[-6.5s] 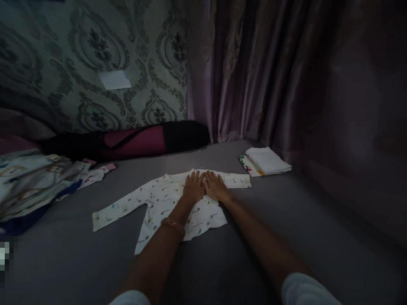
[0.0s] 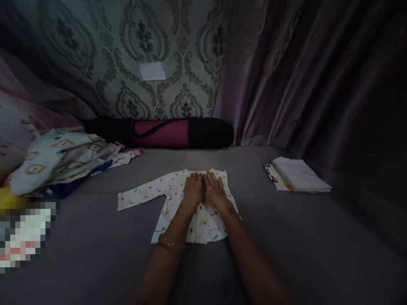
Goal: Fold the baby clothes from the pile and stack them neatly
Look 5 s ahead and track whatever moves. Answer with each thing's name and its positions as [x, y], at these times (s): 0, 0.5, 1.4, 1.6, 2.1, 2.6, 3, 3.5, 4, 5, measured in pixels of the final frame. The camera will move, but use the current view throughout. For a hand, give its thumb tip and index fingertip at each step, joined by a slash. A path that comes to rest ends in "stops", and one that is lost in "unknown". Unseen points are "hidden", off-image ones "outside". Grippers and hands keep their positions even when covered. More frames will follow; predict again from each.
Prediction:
left hand: [201, 184]/[202, 175] [205, 183]/[197, 176] [203, 187]/[198, 175] [185, 183]/[181, 173] [126, 193]/[119, 195] [125, 194]/[120, 193] [122, 188]/[125, 193] [121, 180]/[119, 187] [136, 169]/[136, 176] [168, 179]/[170, 173]
right hand: [204, 185]/[204, 175] [209, 185]/[213, 176] [216, 183]/[222, 175] unknown

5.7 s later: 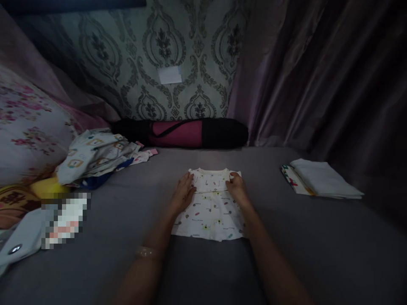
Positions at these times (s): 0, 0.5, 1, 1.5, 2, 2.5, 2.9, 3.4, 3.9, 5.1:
left hand: [194, 188]/[194, 176] [194, 187]/[195, 178] [195, 188]/[196, 181] [201, 182]/[202, 176] [205, 186]/[201, 176] [208, 183]/[203, 172] [209, 186]/[204, 176] [204, 180]/[200, 170] [199, 181]/[196, 173] [179, 222]/[178, 208]
right hand: [228, 182]/[228, 174] [233, 183]/[227, 177] [231, 185]/[227, 182] [204, 188]/[203, 177] [209, 188]/[211, 178] [221, 183]/[224, 172] [225, 182]/[230, 174] [216, 181]/[217, 171] [212, 184]/[214, 175] [189, 219]/[191, 202]

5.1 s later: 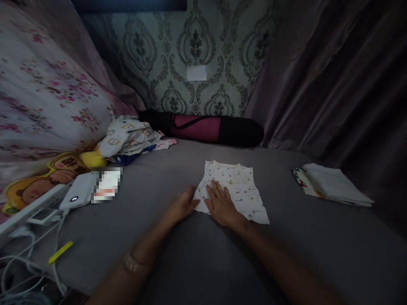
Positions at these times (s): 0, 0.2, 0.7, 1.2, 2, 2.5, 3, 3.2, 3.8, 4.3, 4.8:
white patterned baby shirt: [230, 191] [230, 191] [230, 192] [229, 192] [230, 191] [230, 191] [232, 193] [234, 199] [237, 201] [232, 183] [231, 185]
left hand: [198, 200]/[196, 190] [198, 201]/[198, 188] [197, 211]/[201, 197] [192, 208]/[202, 198] [196, 203]/[204, 201] [200, 203]/[206, 200] [200, 204]/[204, 200] [198, 209]/[203, 206] [203, 203]/[209, 203] [215, 167]/[211, 168] [206, 173]/[206, 166]
right hand: [206, 199]/[207, 187] [205, 212]/[204, 197] [245, 248]/[231, 243] [264, 212]/[261, 205] [266, 218]/[258, 212] [267, 216]/[259, 212] [273, 223]/[262, 216] [279, 234]/[267, 224] [276, 219]/[266, 214] [259, 178]/[258, 182] [259, 184]/[258, 177]

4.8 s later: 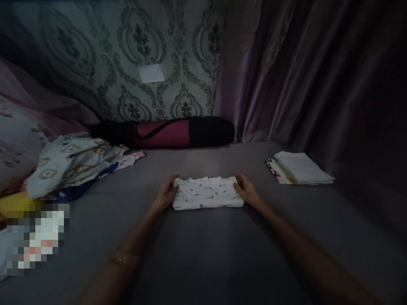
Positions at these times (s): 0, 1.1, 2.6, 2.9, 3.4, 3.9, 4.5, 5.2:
left hand: [178, 186]/[178, 177] [210, 200]/[210, 191] [192, 195]/[190, 185] [190, 196]/[188, 185] [183, 203]/[180, 192] [182, 204]/[179, 193] [180, 204]/[178, 194] [172, 203]/[174, 194]
right hand: [236, 184]/[234, 177] [207, 183]/[202, 178] [220, 194]/[216, 184] [220, 193]/[223, 181] [219, 190]/[221, 180] [218, 187]/[220, 178] [204, 195]/[204, 184] [189, 193]/[192, 182]

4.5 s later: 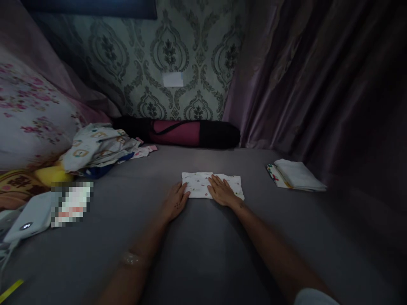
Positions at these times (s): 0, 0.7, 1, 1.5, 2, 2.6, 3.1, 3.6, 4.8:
left hand: [188, 192]/[186, 185] [182, 190]/[183, 183] [176, 191]/[179, 182] [169, 190]/[171, 180] [175, 188]/[178, 180] [202, 185]/[195, 177] [210, 183]/[207, 175] [202, 178]/[200, 171] [212, 182]/[213, 177]
right hand: [209, 187]/[209, 179] [196, 184]/[198, 176] [186, 184]/[189, 175] [176, 187]/[179, 178] [205, 177]/[206, 169] [228, 185]/[232, 178] [221, 182]/[221, 174] [211, 184]/[210, 176] [235, 181]/[236, 187]

